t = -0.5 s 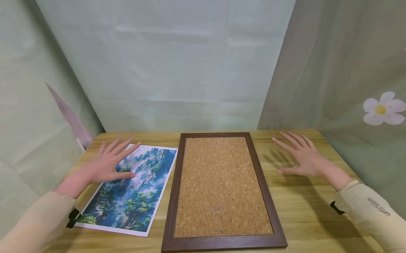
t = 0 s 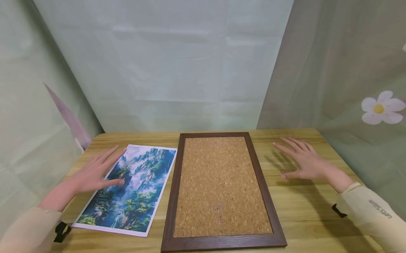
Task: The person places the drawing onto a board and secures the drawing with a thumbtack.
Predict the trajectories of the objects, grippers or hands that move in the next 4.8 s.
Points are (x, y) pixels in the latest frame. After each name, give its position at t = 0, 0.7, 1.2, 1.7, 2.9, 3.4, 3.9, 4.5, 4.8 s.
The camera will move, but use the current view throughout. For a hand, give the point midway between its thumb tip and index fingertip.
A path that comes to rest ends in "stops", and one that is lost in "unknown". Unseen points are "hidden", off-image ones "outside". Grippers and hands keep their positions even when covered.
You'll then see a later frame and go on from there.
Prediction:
landscape drawing on paper: (131, 186) (131, 186) (131, 186) (131, 186) (129, 187) (127, 183) (128, 176) (128, 166) (127, 167)
left hand: (118, 166) (106, 177) (103, 183) (97, 186) (82, 194) (80, 188) unknown
right hand: (271, 161) (273, 171) (274, 175) (275, 176) (276, 175) (277, 175) (276, 176) (261, 196) (245, 194)

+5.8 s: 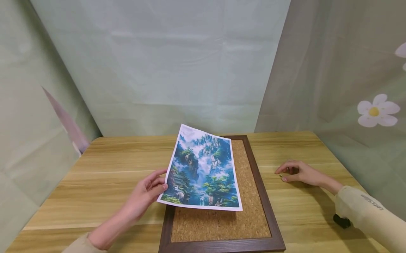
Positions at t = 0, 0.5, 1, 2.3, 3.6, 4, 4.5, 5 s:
small metal thumbtack: (281, 176) (281, 176) (281, 176) (281, 176) (265, 169) (265, 168) (266, 169) (259, 153)
left hand: (161, 178) (162, 178) (162, 172) (162, 183) (162, 187) (166, 196) (170, 203) (170, 205)
right hand: (274, 177) (264, 170) (261, 175) (261, 175) (261, 175) (261, 175) (262, 175) (255, 161)

